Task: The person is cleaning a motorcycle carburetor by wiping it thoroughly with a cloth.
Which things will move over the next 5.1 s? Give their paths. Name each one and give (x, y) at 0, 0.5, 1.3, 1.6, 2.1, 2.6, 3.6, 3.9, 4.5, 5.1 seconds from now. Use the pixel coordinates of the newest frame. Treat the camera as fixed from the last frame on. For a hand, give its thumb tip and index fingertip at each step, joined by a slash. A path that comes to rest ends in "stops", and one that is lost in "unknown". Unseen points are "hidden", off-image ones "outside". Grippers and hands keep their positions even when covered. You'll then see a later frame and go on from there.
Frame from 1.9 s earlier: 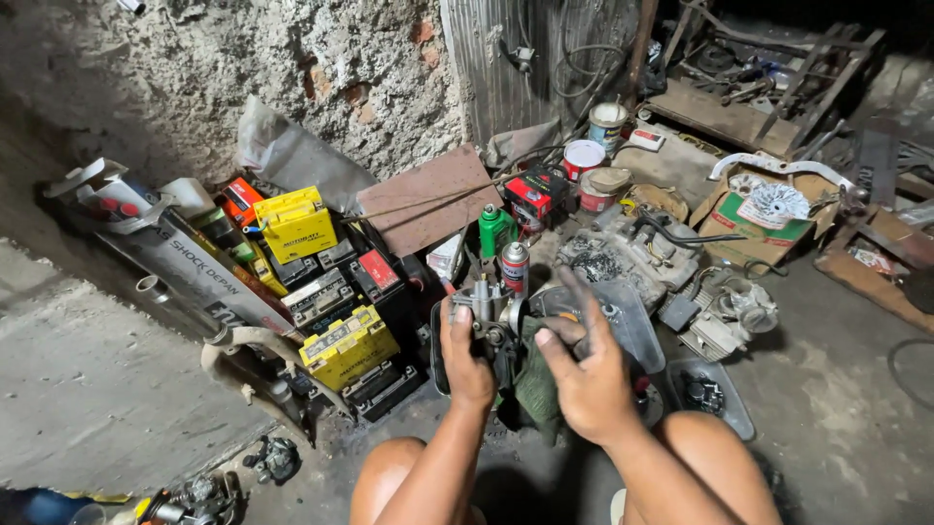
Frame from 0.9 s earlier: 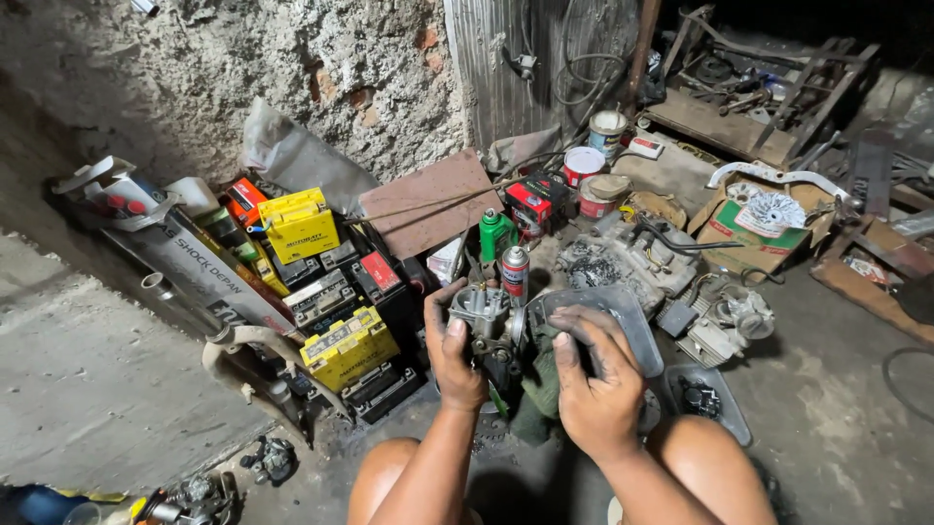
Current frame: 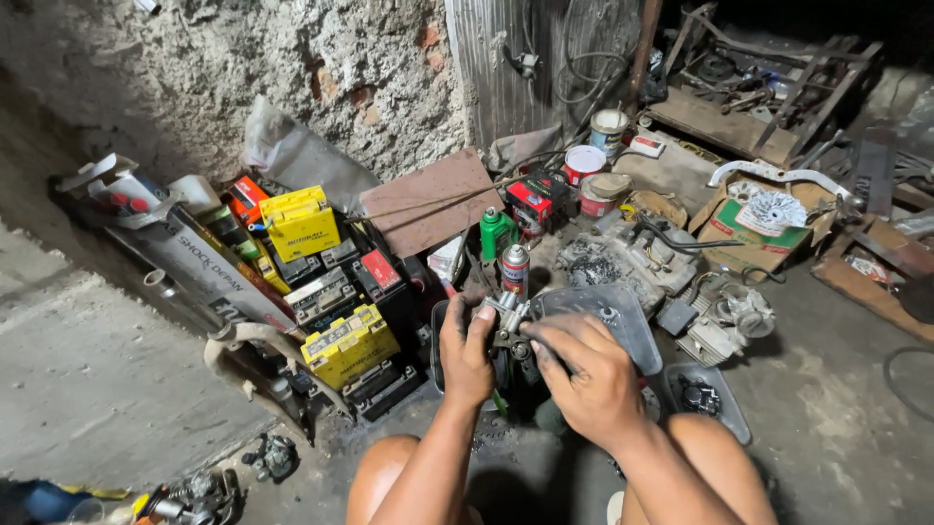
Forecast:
metal carburetor: (506, 327) (501, 331) (510, 336) (508, 338) (505, 339) (502, 342) (492, 314) (499, 311) (505, 319) (497, 320)
dark green cloth: (547, 385) (543, 374) (558, 387) (555, 391) (543, 407) (541, 409) (551, 371) (554, 383) (552, 371) (548, 368)
left hand: (485, 311)/(489, 297) (481, 306)/(471, 298) (482, 315)/(491, 303) (486, 317)/(520, 299) (491, 311)/(500, 317) (478, 301)/(498, 306) (483, 298)/(471, 293) (482, 297)/(470, 294) (473, 299)/(498, 303) (461, 299)/(496, 294)
right hand: (540, 347)/(526, 328) (530, 361)/(522, 313) (552, 347)/(557, 306) (546, 358)/(552, 318) (531, 368)/(521, 333) (532, 365)/(517, 329) (566, 322)/(569, 310) (552, 332)/(560, 305) (564, 322)/(566, 297) (550, 328)/(556, 324)

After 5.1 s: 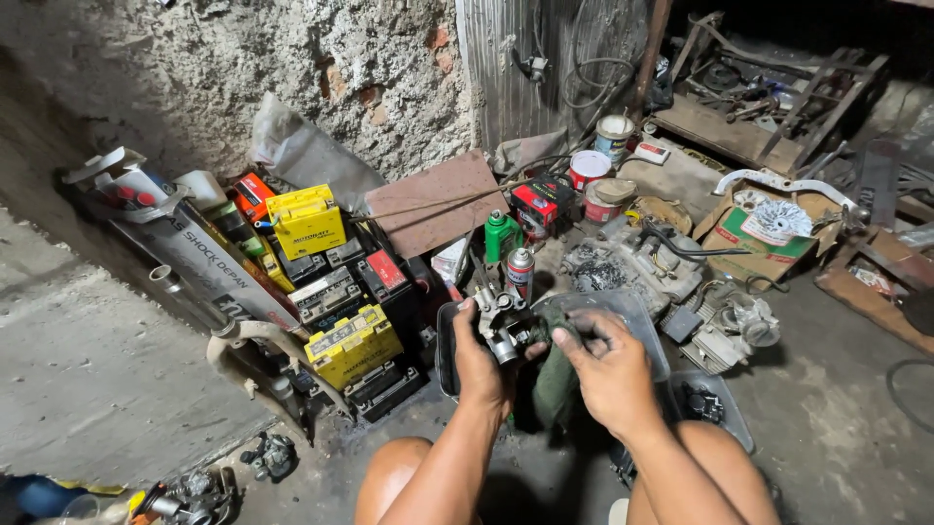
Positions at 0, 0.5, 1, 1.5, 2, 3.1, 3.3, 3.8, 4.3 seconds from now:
metal carburetor: (506, 322) (522, 318) (523, 313) (528, 314) (533, 318) (534, 318) (526, 319) (537, 321) (538, 323)
dark green cloth: (556, 372) (570, 370) (565, 359) (564, 356) (583, 359) (571, 389) (592, 389) (581, 362) (592, 373)
left hand: (470, 300)/(506, 296) (497, 308)/(472, 306) (522, 316)/(501, 303) (522, 315)/(505, 305) (508, 309)/(475, 304) (508, 312)/(509, 306) (500, 307)/(492, 306) (527, 313)/(514, 294) (517, 316)/(491, 303)
right hand: (560, 332)/(565, 328) (574, 330)/(572, 315) (545, 354)/(545, 332) (546, 345)/(547, 333) (567, 329)/(571, 318) (547, 351)/(540, 336) (604, 312)/(601, 301) (564, 330)/(563, 317) (579, 324)/(581, 309)

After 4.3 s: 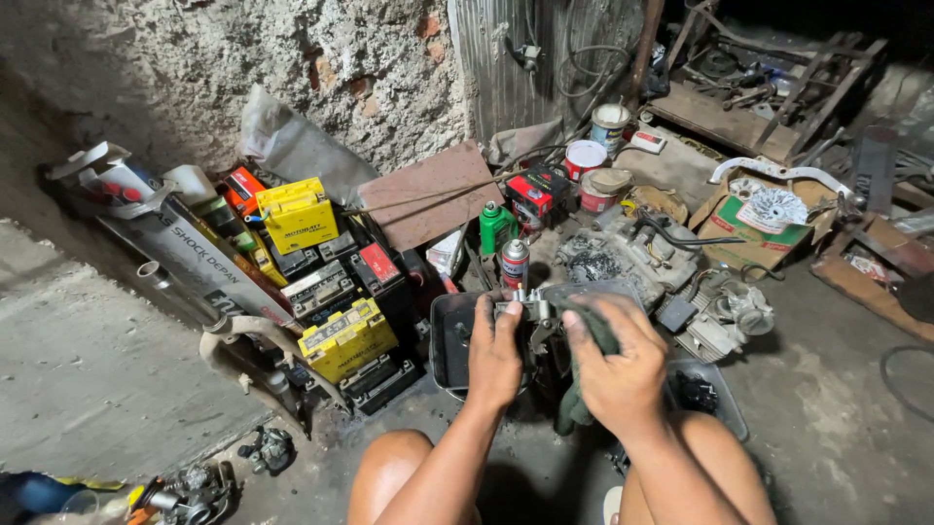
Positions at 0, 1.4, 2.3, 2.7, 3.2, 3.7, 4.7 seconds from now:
metal carburetor: (531, 315) (515, 320) (518, 317) (517, 319) (517, 332) (523, 335) (514, 340)
left hand: (510, 308)/(485, 296) (473, 284)/(502, 292) (490, 292)/(529, 308) (484, 286)/(532, 297) (472, 290)/(548, 328) (487, 294)/(559, 340) (479, 297)/(576, 311)
right hand: (571, 315)/(573, 300) (616, 304)/(616, 292) (545, 334)/(547, 318) (555, 335)/(548, 320) (582, 315)/(598, 308) (579, 328)/(592, 317) (581, 336)/(587, 327)

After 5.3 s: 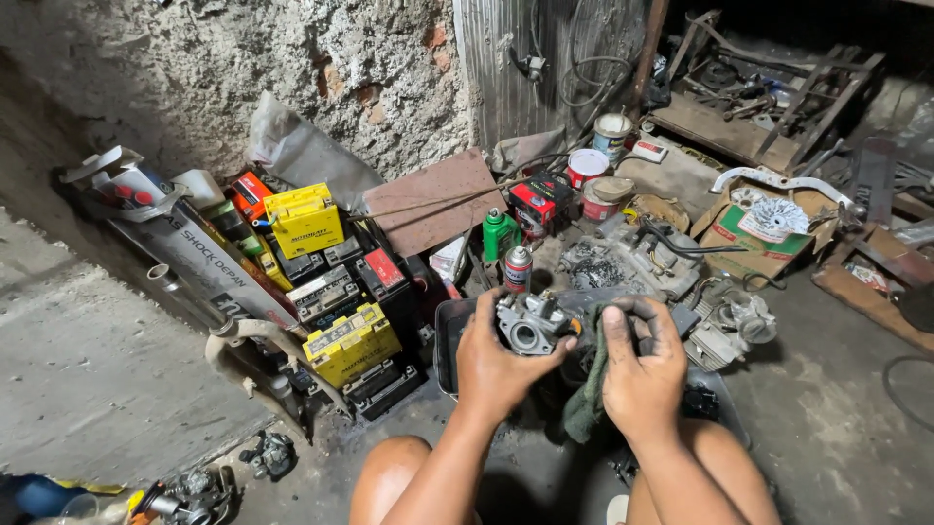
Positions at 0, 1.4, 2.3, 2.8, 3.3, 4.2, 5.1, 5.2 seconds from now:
dark green cloth: (588, 386) (559, 394) (559, 362) (580, 367) (577, 357) (581, 370) (572, 369) (571, 375)
left hand: (571, 343)/(515, 294) (534, 347)/(523, 280) (539, 351)/(498, 283) (552, 354)/(517, 283) (545, 360)/(519, 287) (544, 355)/(495, 278) (512, 313)/(509, 297) (494, 299)/(509, 288)
right hand: (613, 312)/(618, 308) (541, 344)/(541, 333) (541, 352)/(545, 329) (573, 327)/(578, 311) (561, 327)/(568, 314) (567, 325)/(570, 314) (549, 326)/(580, 297) (535, 330)/(565, 296)

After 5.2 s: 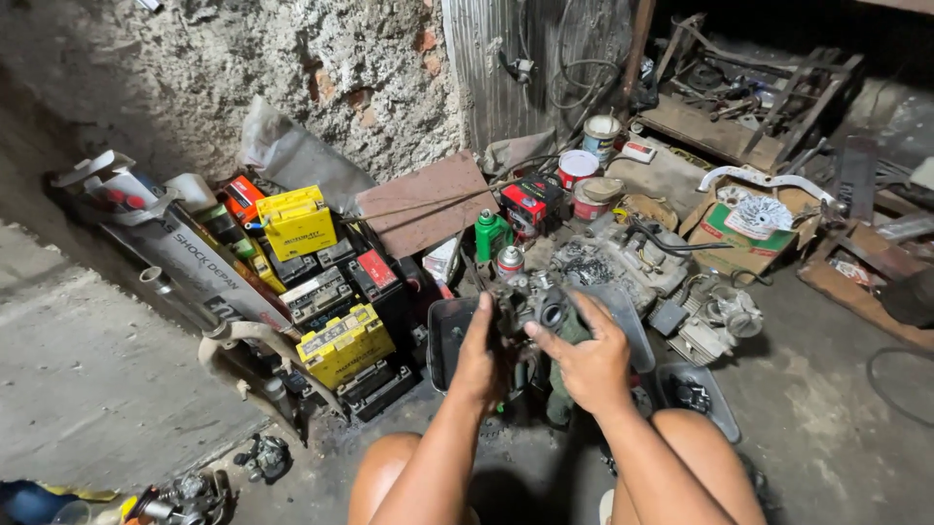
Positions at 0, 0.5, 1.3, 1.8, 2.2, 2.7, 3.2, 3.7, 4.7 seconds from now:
metal carburetor: (530, 309) (516, 287) (516, 277) (519, 293) (514, 292) (529, 296) (535, 298) (545, 305) (548, 324)
dark green cloth: (563, 367) (553, 358) (569, 338) (573, 326) (570, 369) (570, 361) (573, 356) (576, 327) (589, 349)
left hand: (487, 294)/(502, 284) (516, 293)/(491, 271) (532, 293)/(477, 261) (548, 318)/(469, 242) (540, 318)/(455, 233) (550, 326)/(478, 237) (552, 333)/(497, 238) (549, 347)/(507, 241) (554, 376)/(542, 267)
right hand: (527, 324)/(556, 290) (554, 304)/(551, 274) (575, 280)/(579, 268) (556, 280)/(562, 271) (551, 311)/(551, 298) (559, 295)/(559, 282) (560, 306)/(565, 300) (585, 275)/(589, 262) (562, 303)/(568, 286)

